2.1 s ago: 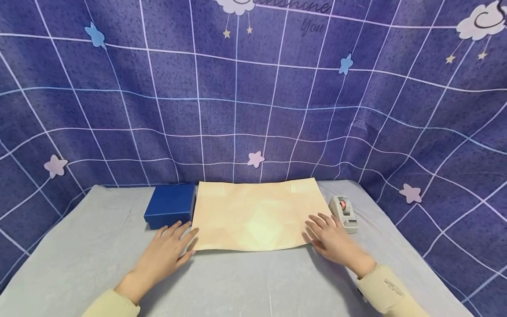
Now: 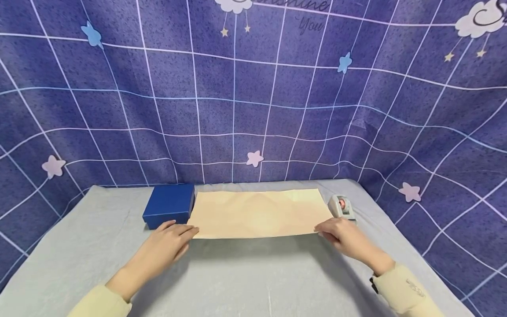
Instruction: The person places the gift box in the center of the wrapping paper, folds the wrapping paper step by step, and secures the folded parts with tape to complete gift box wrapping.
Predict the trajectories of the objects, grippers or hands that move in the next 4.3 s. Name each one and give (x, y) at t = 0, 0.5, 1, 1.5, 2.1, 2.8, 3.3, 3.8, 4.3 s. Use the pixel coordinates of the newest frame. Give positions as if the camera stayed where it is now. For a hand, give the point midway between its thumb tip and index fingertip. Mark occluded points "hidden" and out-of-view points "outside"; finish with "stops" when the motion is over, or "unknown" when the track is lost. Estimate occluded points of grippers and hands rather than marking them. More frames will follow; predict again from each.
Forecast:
cream and green wrapping paper sheet: (259, 213) (260, 230) (262, 241) stops
left hand: (188, 235) (190, 260) (191, 275) (197, 285) (192, 262) (174, 233) (152, 218) (144, 216) (146, 216)
right hand: (314, 232) (316, 253) (316, 266) (317, 266) (302, 241) (256, 219) (229, 214) (204, 210) (188, 213)

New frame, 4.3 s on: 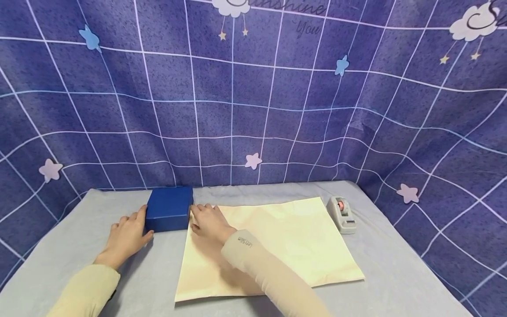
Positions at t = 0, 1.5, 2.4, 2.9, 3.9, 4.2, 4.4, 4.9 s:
blue gift box: (169, 208) (167, 209) (162, 208) (166, 198) (226, 210) (242, 218) (251, 223) (265, 230)
left hand: (143, 219) (142, 221) (136, 220) (141, 210) (203, 220) (218, 226) (226, 230) (238, 238)
right hand: (186, 215) (183, 211) (177, 207) (183, 199) (241, 213) (256, 220) (265, 225) (280, 234)

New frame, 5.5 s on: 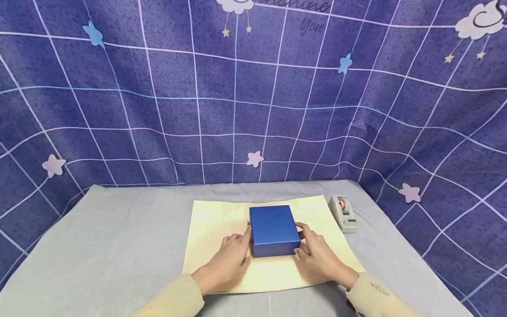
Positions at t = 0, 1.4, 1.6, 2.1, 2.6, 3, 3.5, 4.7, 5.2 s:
cream and green wrapping paper sheet: (265, 243) (251, 243) (242, 242) (232, 241) stops
blue gift box: (274, 231) (258, 230) (250, 229) (238, 227) stops
left hand: (245, 241) (219, 251) (211, 250) (199, 248) (206, 235) (218, 232) stops
right hand: (290, 236) (284, 248) (276, 248) (266, 246) (267, 246) (266, 244) (296, 221) (289, 230) unknown

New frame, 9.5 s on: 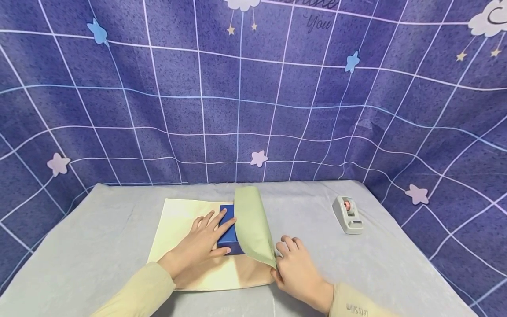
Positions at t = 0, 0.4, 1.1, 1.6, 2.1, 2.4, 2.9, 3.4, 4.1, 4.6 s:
right hand: (274, 270) (274, 271) (275, 268) (265, 263) (258, 229) (252, 223) (250, 218) (249, 203) (249, 196) (254, 213)

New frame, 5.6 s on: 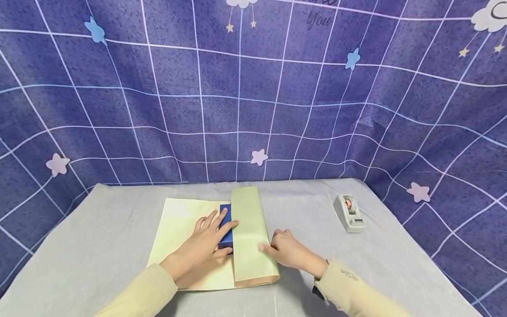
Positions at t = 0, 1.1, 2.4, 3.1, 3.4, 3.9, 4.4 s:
left hand: (230, 235) (230, 235) (200, 219) (149, 231) (159, 233) (170, 244) unknown
right hand: (263, 253) (258, 226) (247, 217) (247, 218) unknown

